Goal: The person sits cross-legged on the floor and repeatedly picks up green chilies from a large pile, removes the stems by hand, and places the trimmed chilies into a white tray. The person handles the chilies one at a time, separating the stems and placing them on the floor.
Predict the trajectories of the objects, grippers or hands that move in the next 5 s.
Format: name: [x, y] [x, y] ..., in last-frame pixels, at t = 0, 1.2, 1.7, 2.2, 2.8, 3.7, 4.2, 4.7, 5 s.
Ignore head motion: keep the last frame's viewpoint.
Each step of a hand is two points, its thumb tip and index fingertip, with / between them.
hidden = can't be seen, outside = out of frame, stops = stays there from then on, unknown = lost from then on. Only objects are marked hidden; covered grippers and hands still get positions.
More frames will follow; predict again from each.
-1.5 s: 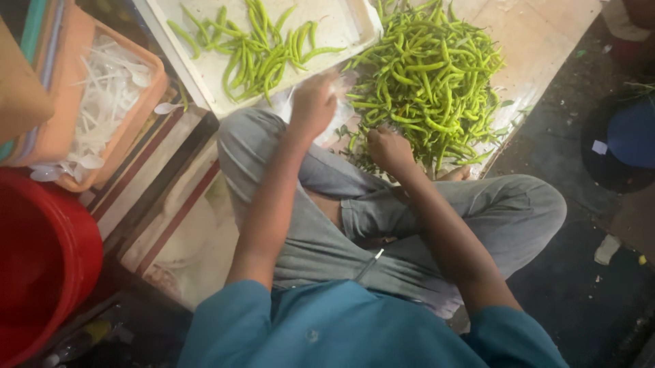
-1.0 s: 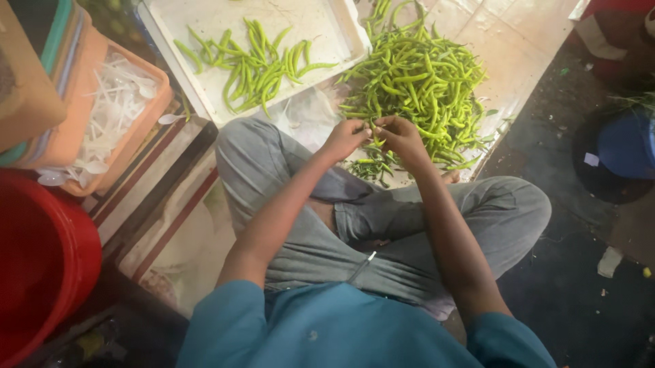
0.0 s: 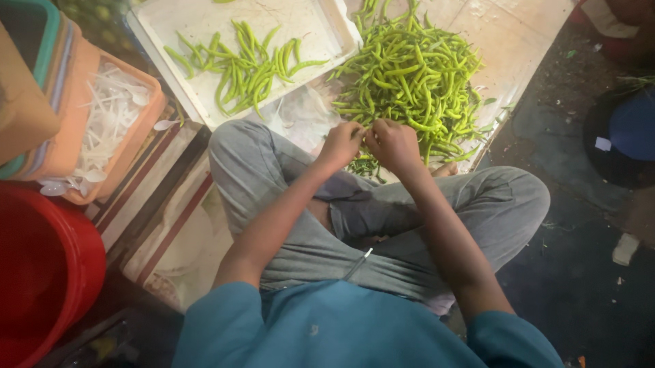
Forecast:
green chili: [365, 131] [359, 132] [349, 125] hidden hidden hidden hidden hidden hidden
green chili: hidden hidden hidden hidden [354, 122] [363, 138] [360, 146] hidden hidden
left hand: [364, 133]/[363, 134] [359, 137]/[357, 137] [348, 132]/[347, 132] [293, 99]/[270, 61] [359, 126]/[354, 109] [360, 135]/[360, 139] [359, 146]/[353, 146] [332, 106]/[339, 119] [335, 101]/[342, 116]
right hand: [369, 133]/[379, 136] [364, 136]/[367, 133] [383, 124]/[387, 122] [370, 149]/[369, 141] [356, 129]/[358, 123] [373, 140]/[370, 146] [363, 144]/[371, 145] [344, 156]/[338, 153] [347, 142]/[346, 136]

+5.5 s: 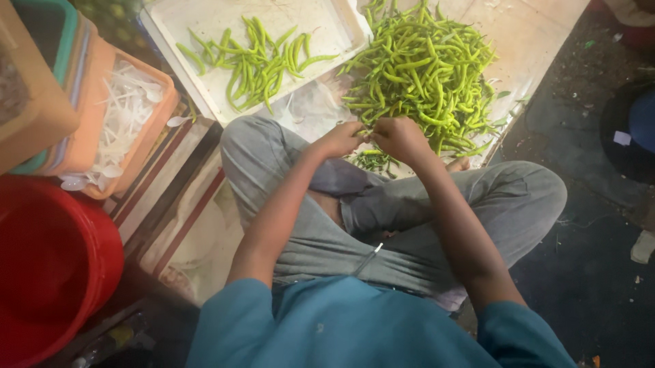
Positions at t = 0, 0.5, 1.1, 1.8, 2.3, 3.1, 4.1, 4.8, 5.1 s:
dark-tipped green chili: hidden hidden hidden [347, 108] [348, 110] [359, 133] [362, 132] [357, 106] [243, 51]
left hand: [366, 138]/[364, 138] [366, 131]/[364, 127] [361, 121]/[361, 127] [359, 113]/[354, 108] [364, 117]/[355, 111] [368, 143]/[364, 139] [371, 133]/[362, 133] [367, 112]/[366, 115] [257, 45]/[230, 34]
right hand: [373, 136]/[377, 133] [373, 130]/[373, 129] [372, 117]/[377, 123] [366, 149]/[367, 147] [366, 149]/[366, 143] [376, 141]/[380, 140] [404, 120]/[411, 127] [398, 144]/[399, 131] [396, 148]/[399, 140]

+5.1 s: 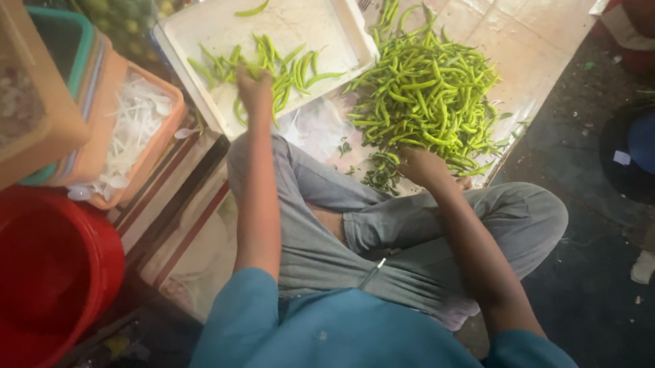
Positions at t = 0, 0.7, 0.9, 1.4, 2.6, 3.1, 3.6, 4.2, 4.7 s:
dark-tipped green chili: [252, 70] hidden hidden hidden [189, 27] stops
thin green chili: hidden hidden [427, 177] [471, 236] [355, 136] [354, 122] [348, 136] hidden hidden
left hand: [265, 63]/[239, 51] [398, 158]/[404, 155] [410, 172]/[416, 172] [422, 210]/[448, 185] [336, 148]/[346, 135] [324, 136]/[330, 117] [323, 136]/[325, 124] [357, 99]/[350, 86] [351, 102]/[358, 84]
right hand: [399, 166]/[402, 158] [390, 168]/[391, 168] [436, 188]/[440, 184] [497, 251]/[485, 244] [368, 142]/[370, 137] [377, 130]/[375, 132] [380, 144]/[376, 148] [393, 130]/[406, 112] [373, 135]/[375, 112]

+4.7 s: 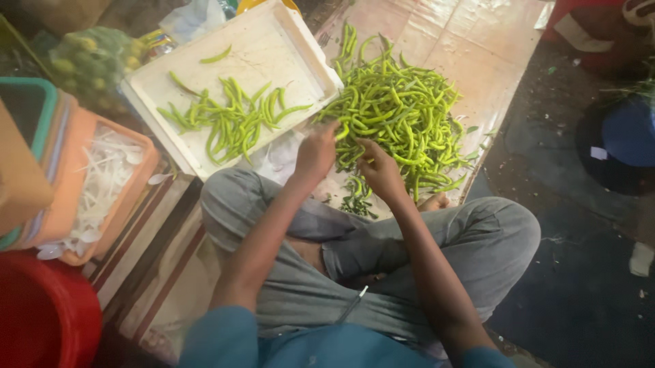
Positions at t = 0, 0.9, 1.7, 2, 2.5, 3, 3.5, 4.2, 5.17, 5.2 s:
green chili: [342, 131] [345, 182] [341, 180] [327, 165] hidden hidden hidden hidden hidden hidden
long curved green chili: hidden hidden hidden hidden hidden [347, 173] [350, 185] [234, 106] [203, 66] [203, 66]
left hand: [335, 136]/[339, 120] [344, 188]/[336, 195] [342, 180]/[346, 190] [326, 169]/[328, 170] [227, 95]/[192, 77] [348, 174]/[349, 170] [350, 188]/[352, 188] [245, 116]/[230, 101] [339, 179]/[343, 166] [341, 179]/[345, 167]
right hand: [359, 164]/[359, 143] [357, 181]/[356, 176] [346, 178]/[354, 180] [362, 167]/[368, 169] [367, 176]/[365, 173] [353, 188]/[353, 178] [351, 192]/[362, 191] [375, 184]/[378, 180] [377, 182]/[376, 177] [373, 183]/[369, 176]

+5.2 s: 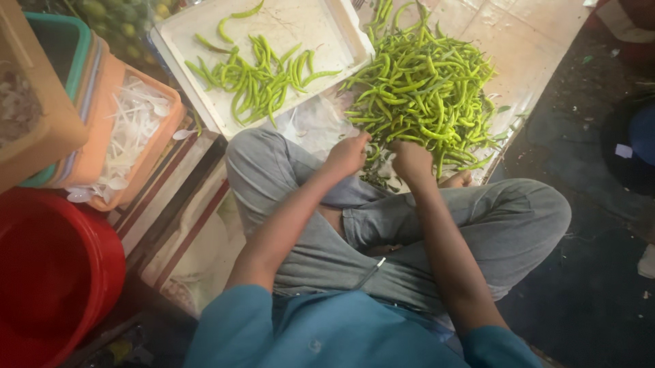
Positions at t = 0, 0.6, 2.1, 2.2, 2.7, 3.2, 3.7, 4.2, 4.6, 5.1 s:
green chili: hidden [362, 136] [370, 144] [369, 144] [294, 89] hidden hidden hidden hidden hidden
green chili: hidden hidden hidden hidden hidden hidden [434, 69] [372, 147] [377, 146] [368, 139]
left hand: [364, 149]/[368, 136] [361, 130]/[366, 121] [371, 143]/[374, 149] [369, 142]/[373, 146] [291, 78]/[296, 70] [276, 90]/[242, 59] [369, 144]/[365, 115] [371, 152]/[372, 159] [375, 158]/[370, 154] [366, 142]/[361, 142]
right hand: [395, 155]/[392, 148] [367, 149]/[367, 143] [370, 147]/[381, 149] [371, 146]/[380, 149] [380, 158]/[382, 142] [433, 123]/[435, 120] [435, 83]/[430, 70] [380, 159]/[375, 158] [385, 157]/[385, 156] [372, 150]/[380, 150]

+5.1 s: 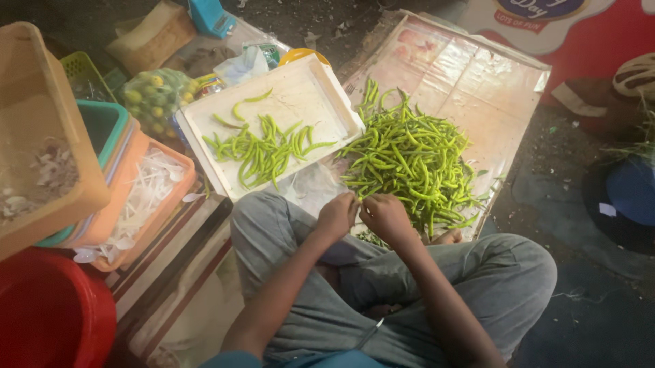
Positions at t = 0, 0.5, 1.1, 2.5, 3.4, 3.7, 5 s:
green chili: [359, 200] [243, 132] hidden hidden hidden hidden hidden
green chili: hidden hidden [394, 161] [354, 196] hidden hidden hidden
green chili: hidden hidden hidden hidden hidden [405, 189] [364, 206]
left hand: [357, 203]/[353, 203] [270, 147]/[249, 130] [343, 191]/[341, 184] [355, 193]/[357, 202] [348, 197]/[338, 179] [344, 196]/[338, 185] [366, 207]/[366, 217]
right hand: [363, 210]/[371, 210] [400, 183]/[398, 171] [384, 187]/[392, 165] [372, 198]/[378, 203] [399, 195]/[408, 185] [402, 190]/[407, 185] [370, 211]/[368, 207]

